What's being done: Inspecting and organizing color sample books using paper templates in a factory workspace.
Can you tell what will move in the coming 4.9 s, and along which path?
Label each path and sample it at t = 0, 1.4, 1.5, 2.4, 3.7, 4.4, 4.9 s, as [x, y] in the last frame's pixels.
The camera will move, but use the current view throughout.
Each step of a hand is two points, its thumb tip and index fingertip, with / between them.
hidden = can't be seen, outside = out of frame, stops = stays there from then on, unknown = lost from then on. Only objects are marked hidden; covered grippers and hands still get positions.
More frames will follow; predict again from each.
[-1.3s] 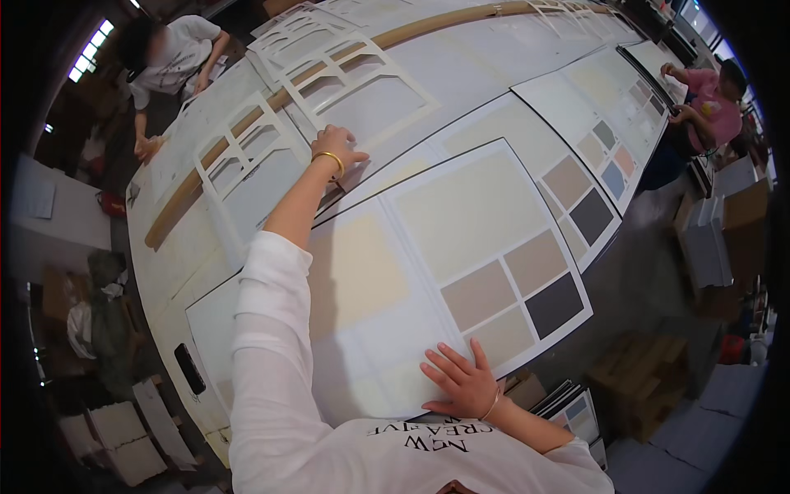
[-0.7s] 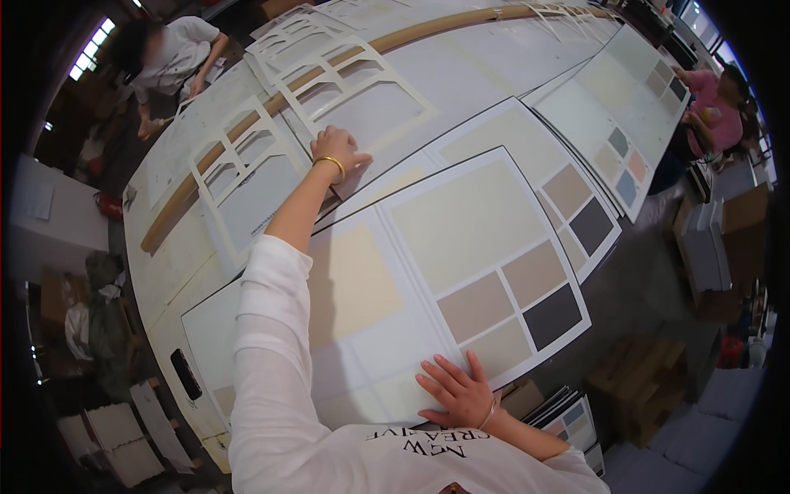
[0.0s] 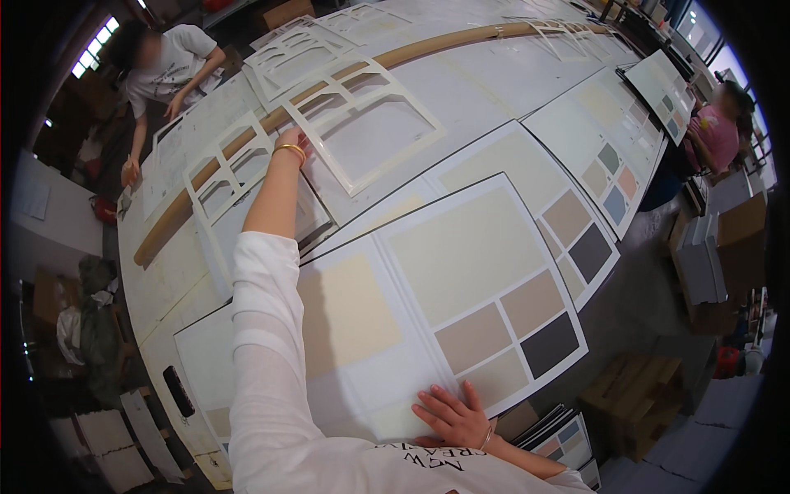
white cut-out paper template: [364, 123] [395, 33] [394, 45] [527, 409] [355, 433] [352, 431] [279, 468]
left hand: [301, 128]/[305, 129] [271, 10]/[286, 12] [263, 28]/[284, 30] [330, 416]/[364, 429] [279, 294]/[250, 242] [268, 295]/[246, 259] unknown
right hand: [416, 436]/[415, 404] [436, 399]/[433, 382] [466, 357]/[472, 351] [543, 297]/[564, 294] [407, 463]/[380, 467] [402, 457]/[381, 459] [393, 439]/[394, 449]

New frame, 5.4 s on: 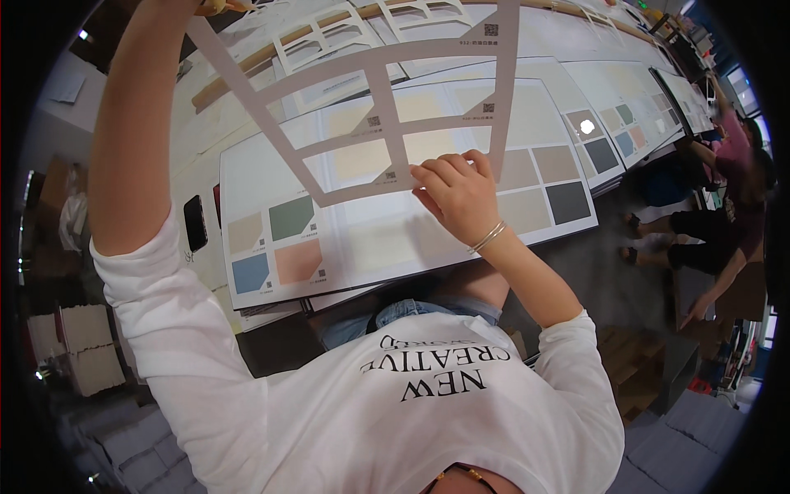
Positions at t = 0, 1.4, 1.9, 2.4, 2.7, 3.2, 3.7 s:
white cut-out paper template: [373, 59] [393, 164] stops
right hand: [421, 189]/[415, 168] [420, 278]/[419, 261] [421, 271]/[418, 258] stops

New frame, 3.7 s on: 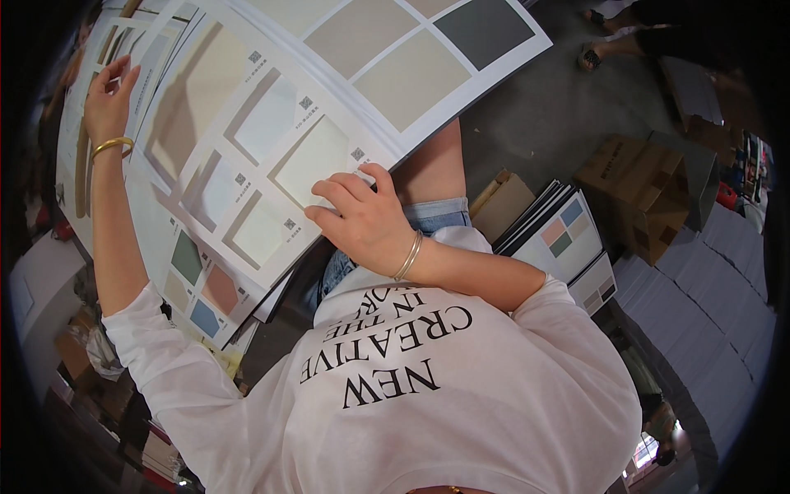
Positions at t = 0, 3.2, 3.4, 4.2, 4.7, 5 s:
white cut-out paper template: [237, 126] [244, 147] [245, 146] [235, 145] stops
left hand: [135, 68]/[127, 58] [153, 55]/[143, 51] [154, 57]/[143, 53] [152, 62]/[141, 60] [148, 68]/[137, 66] [152, 61]/[141, 58]
right hand: [331, 220]/[317, 213] [352, 217]/[330, 201] [351, 217]/[329, 203] [351, 219]/[322, 199] [367, 242]/[341, 232] [365, 242]/[346, 238]

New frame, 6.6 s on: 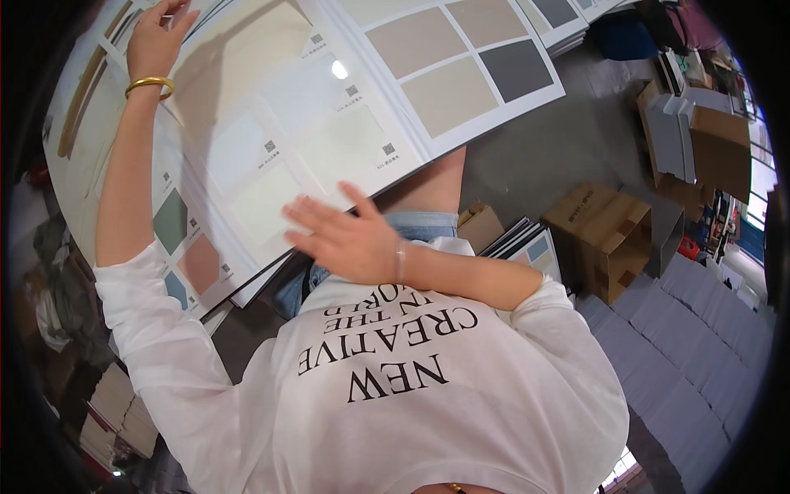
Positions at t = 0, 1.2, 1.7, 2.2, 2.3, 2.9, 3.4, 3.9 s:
white cut-out paper template: [286, 109] [265, 110] [260, 111] [269, 107] stops
left hand: [188, 13]/outside [211, 18]/[203, 7] [170, 44]/[162, 27] [187, 109]/[175, 82] [189, 110]/[176, 83] [186, 113]/[169, 84] [183, 110]/[167, 83] [180, 106]/[166, 80]
right hand: [321, 256]/[292, 235] [281, 163]/[269, 110] [284, 156]/[271, 107] [262, 172]/[251, 107] [246, 164]/[236, 100] [221, 66]/[240, 8] [308, 20]/outside [436, 217]/[404, 160]

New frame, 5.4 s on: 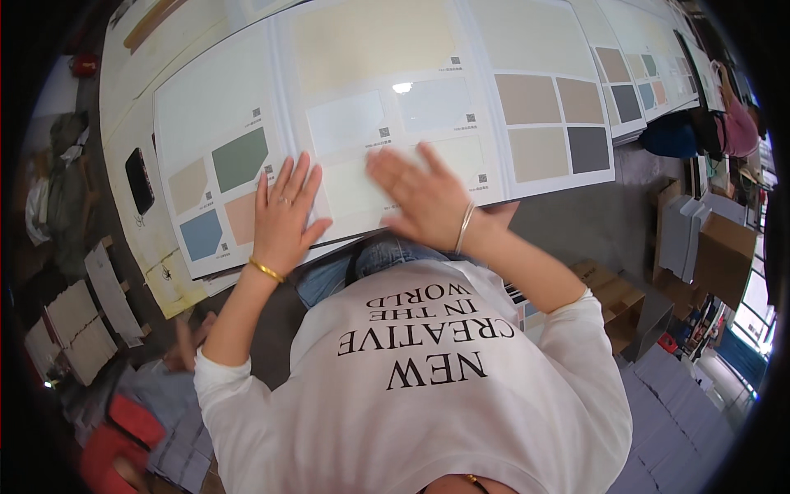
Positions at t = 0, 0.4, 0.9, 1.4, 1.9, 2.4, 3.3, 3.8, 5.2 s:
white cut-out paper template: [389, 96] [389, 96] [389, 96] [389, 96] [389, 96] [389, 96] [389, 96] [381, 101] [642, 45]
open color sample book: [389, 96] [389, 96] [389, 96] [389, 96] [389, 96] [389, 96] [378, 93] [380, 102] [633, 43]
left hand: [324, 219]/[315, 168] [327, 243]/[330, 204] [329, 247]/[326, 209] [329, 245]/[325, 208] [333, 245]/[326, 208] [333, 242]/[328, 205] [249, 245]/[235, 222] [168, 221]/[175, 214] [427, 92]/[445, 78]
right hand: [386, 218]/[372, 164] [417, 221]/[396, 169] [414, 255]/[405, 206] [374, 179]/[372, 119] [426, 173]/[445, 124] [406, 247]/[423, 185] [511, 189]/[493, 194] [522, 179]/[514, 178] [556, 85]/[596, 92]

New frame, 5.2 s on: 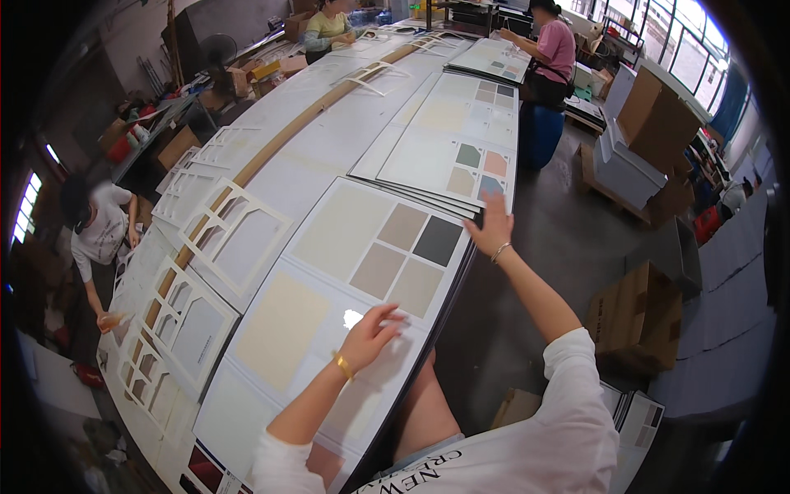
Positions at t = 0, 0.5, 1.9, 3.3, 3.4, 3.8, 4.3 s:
white cut-out paper template: [188, 324] [188, 324] [187, 324] [149, 301] [119, 276] [103, 307] [144, 360]
left hand: [394, 327]/[396, 305] [324, 430]/[319, 415] [228, 372]/[213, 362] [133, 308]/[138, 310] [91, 288]/[102, 298] unknown
right hand: [460, 223]/[483, 191] [491, 209]/[495, 206] [409, 406]/[391, 368] [399, 406]/[380, 370] [389, 395]/[363, 362] [191, 308]/[153, 290] [172, 335]/[153, 338]

